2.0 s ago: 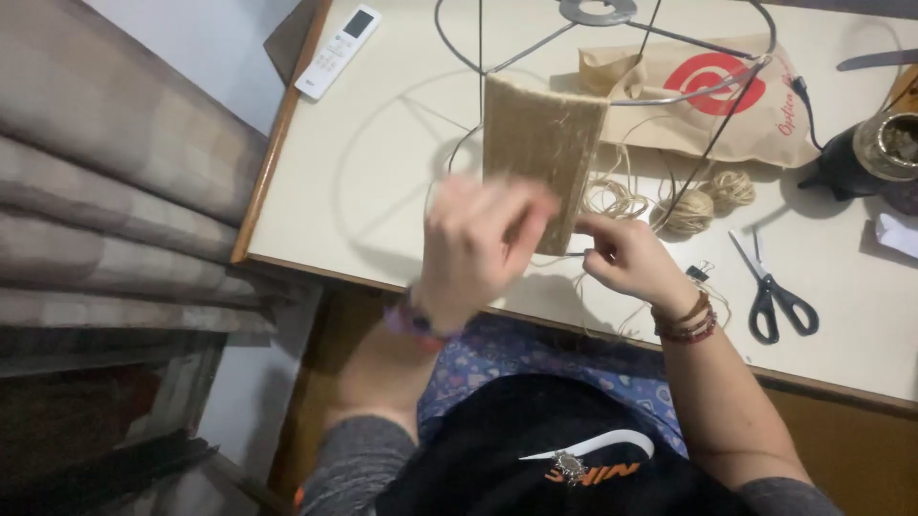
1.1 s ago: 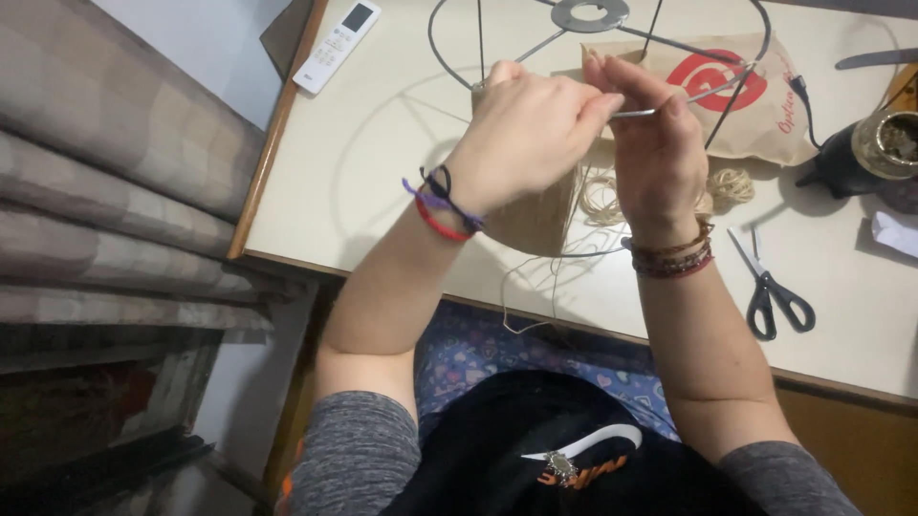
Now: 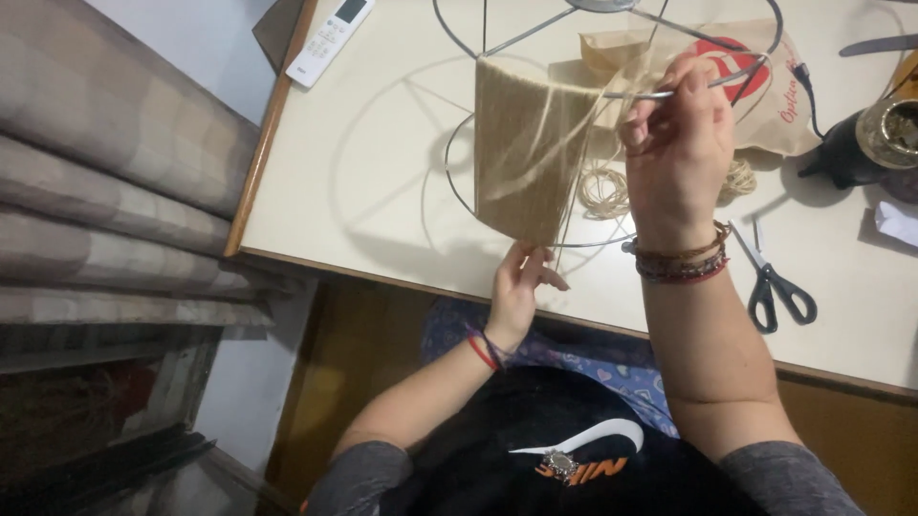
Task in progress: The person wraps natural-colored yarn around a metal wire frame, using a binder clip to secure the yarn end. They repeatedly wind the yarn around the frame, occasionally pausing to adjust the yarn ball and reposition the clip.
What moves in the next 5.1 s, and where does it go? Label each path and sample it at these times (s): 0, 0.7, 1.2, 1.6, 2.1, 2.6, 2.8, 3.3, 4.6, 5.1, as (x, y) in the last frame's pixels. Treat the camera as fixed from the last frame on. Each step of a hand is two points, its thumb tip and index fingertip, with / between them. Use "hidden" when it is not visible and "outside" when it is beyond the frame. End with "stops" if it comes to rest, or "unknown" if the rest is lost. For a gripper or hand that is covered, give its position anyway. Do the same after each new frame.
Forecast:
wire lampshade frame partly wrapped in yarn: (591, 107) (579, 97) (576, 98) (567, 96) (565, 83) (568, 92) (565, 91) (616, 114) (573, 128) (578, 119)
left hand: (543, 253)/(551, 256) (544, 251)/(552, 260) (557, 241)/(557, 254) (548, 240)/(558, 235) (549, 236)/(561, 233) (551, 240)/(559, 245) (550, 239)/(560, 241) (560, 245)/(557, 266) (530, 254)/(529, 252) (607, 150)/(594, 151)
right hand: (690, 74)/(665, 97) (633, 193)/(630, 216) (646, 195)/(667, 163) (873, 241)/(816, 268) (594, 329)/(619, 347) (692, 141)/(750, 108) (739, 78)/(729, 96) (643, 270)/(659, 287) (573, 265)/(546, 240) (578, 239)/(573, 204)

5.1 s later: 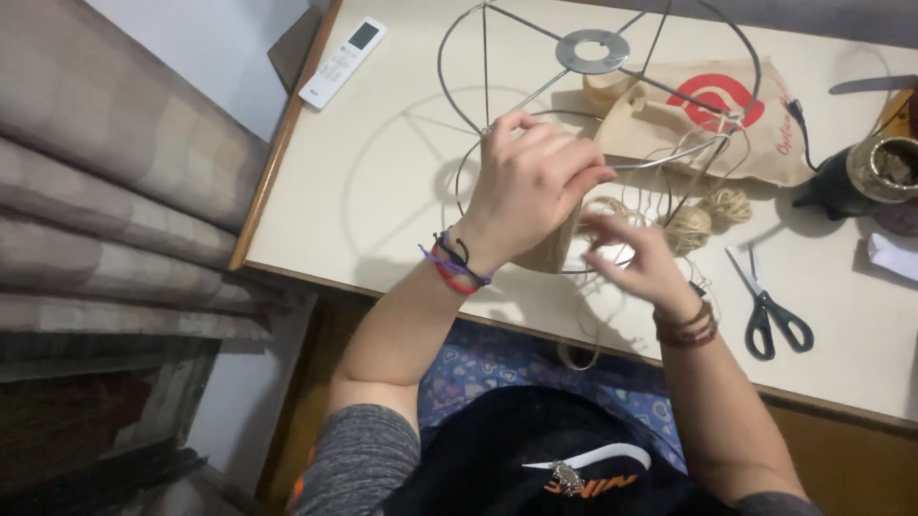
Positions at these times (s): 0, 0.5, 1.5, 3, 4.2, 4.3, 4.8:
wire lampshade frame partly wrapped in yarn: (585, 140) (589, 136) (592, 139) (574, 113) (583, 137) (584, 139) (578, 145)
left hand: (613, 170)/(600, 171) (606, 147)/(568, 180) (538, 275)/(554, 287) (554, 252)/(557, 258) (603, 170)/(598, 113) (603, 155)/(586, 154) (599, 166)/(565, 194)
right hand: (582, 256)/(577, 221) (662, 141)/(607, 119) (676, 124)/(652, 105) (630, 287)/(632, 272) (596, 253)/(564, 241) (589, 233)/(567, 223) (667, 158)/(594, 133)

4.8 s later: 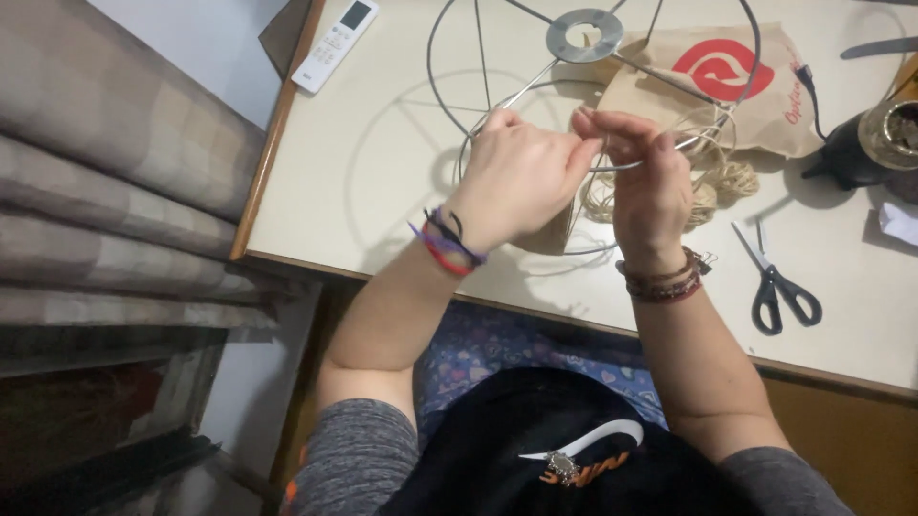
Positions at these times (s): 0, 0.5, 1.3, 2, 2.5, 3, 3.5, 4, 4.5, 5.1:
wire lampshade frame partly wrapped in yarn: (581, 122) (580, 126) (587, 112) (587, 114) (582, 115) (570, 109) (559, 105) (556, 103) (560, 114) (560, 114)
black binder clip: (701, 265) (701, 265) (703, 244) (705, 221) (591, 205) (584, 152) stops
larger ball of natural yarn: (700, 205) (700, 205) (700, 205) (700, 205) (700, 205) (683, 214) (682, 246) (576, 191) (579, 190) (580, 150)
left hand: (603, 144)/(568, 174) (596, 134)/(610, 146) (595, 261)/(603, 251) (588, 255)/(599, 250) (597, 250)/(588, 260) (601, 259)/(613, 243) (598, 236)/(607, 231) (585, 242)/(589, 245) (581, 267)/(587, 261) (598, 166)/(580, 104)
right hand: (674, 134)/(598, 109) (664, 152)/(637, 92) (648, 248)/(634, 231) (699, 232)/(705, 227) (577, 219)/(583, 194) (677, 238)/(676, 213) (669, 273)/(660, 242) (650, 233)/(658, 217) (573, 223)/(550, 130) (560, 172)/(545, 141)

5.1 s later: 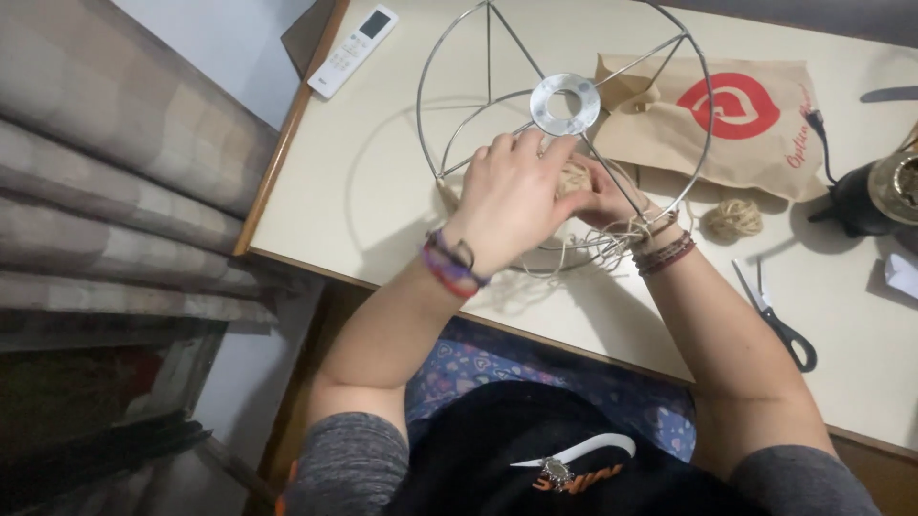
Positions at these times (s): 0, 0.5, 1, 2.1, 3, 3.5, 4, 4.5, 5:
larger ball of natural yarn: (572, 181) (587, 177) (735, 315) (629, 313) (568, 203) (569, 190) (580, 180) (648, 237) (580, 331)
left hand: (587, 200)/(572, 139) (587, 213)/(609, 151) (699, 327)/(760, 342) (544, 291)/(558, 274) (549, 265)/(564, 258) (549, 283)/(560, 275) (589, 204)/(554, 165) (672, 261)/(661, 185) (596, 342)/(592, 303)
right hand: (555, 199)/(544, 165) (592, 202)/(577, 158) (703, 248)/(685, 220) (639, 328)/(637, 322) (571, 302)/(573, 255) (562, 202)/(575, 158) (558, 211)/(552, 169) (671, 238)/(661, 232) (740, 298)/(719, 310)

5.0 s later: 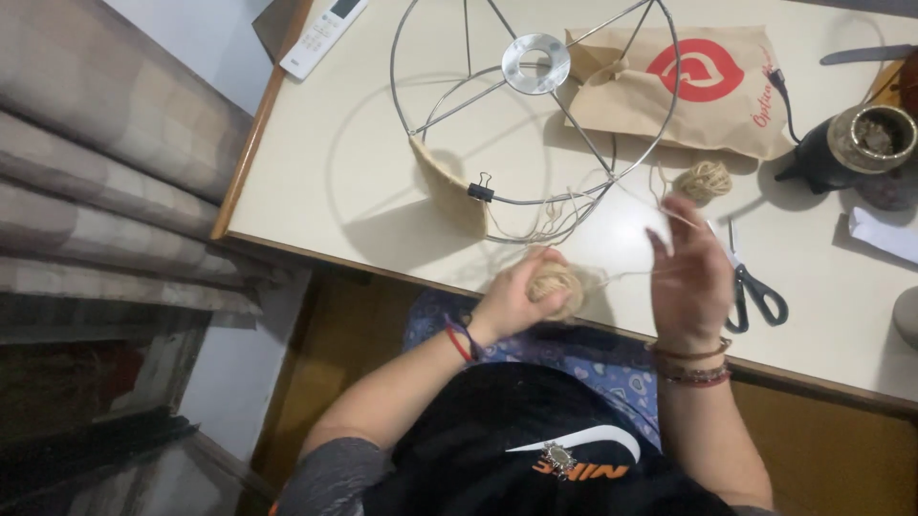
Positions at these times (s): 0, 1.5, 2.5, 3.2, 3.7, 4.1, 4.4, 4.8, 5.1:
wire lampshade frame partly wrapped in yarn: (528, 107) (528, 102) (533, 103) (531, 103) (531, 103) (531, 103) (531, 103) (534, 105) (537, 87)
larger ball of natural yarn: (554, 290) (597, 274) (544, 166) (546, 133) (625, 159) (651, 290) (663, 275) (610, 286) (556, 240)
left hand: (571, 302)/(566, 265) (526, 234)/(536, 218) (519, 245)/(528, 242) (554, 144)/(524, 110) (636, 189)/(636, 125) (632, 307)/(662, 278) (533, 279)/(543, 262) (528, 244)/(535, 234) (549, 225)/(554, 217)
right hand: (703, 245)/(683, 257) (584, 289)/(561, 257) (629, 195)/(624, 181) (535, 177)/(522, 122) (638, 192)/(634, 171) (624, 309)/(646, 236) (646, 296)/(670, 260) (592, 307)/(616, 263) (539, 260)/(559, 212)

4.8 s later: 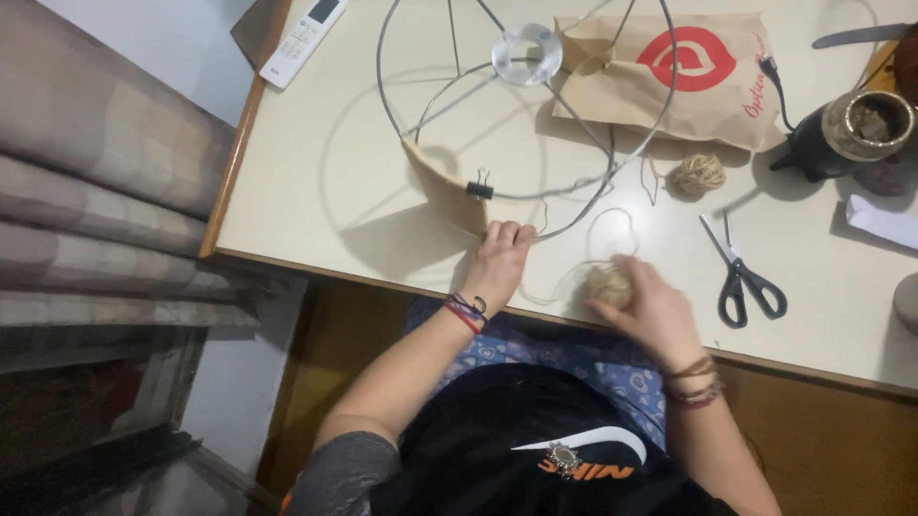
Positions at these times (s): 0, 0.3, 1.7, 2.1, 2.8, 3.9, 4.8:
larger ball of natural yarn: (608, 285) (551, 240) (536, 123) (634, 218) (594, 317) (585, 272) (582, 279)
brown paper bag with red logo: (668, 77) (668, 77) (668, 77) (674, 71) (692, 59) stops
left hand: (523, 246)/(530, 235) (543, 228)/(547, 219) (545, 144)/(504, 112) (627, 249)/(638, 218) (592, 337)/(594, 294) (574, 259)/(576, 240) (575, 263)/(561, 272)
right hand: (591, 307)/(613, 262) (535, 261)/(553, 212) (535, 165)/(520, 111) (637, 157)/(648, 115) (596, 230)/(589, 219) (602, 292)/(602, 277) (606, 289)/(607, 277)

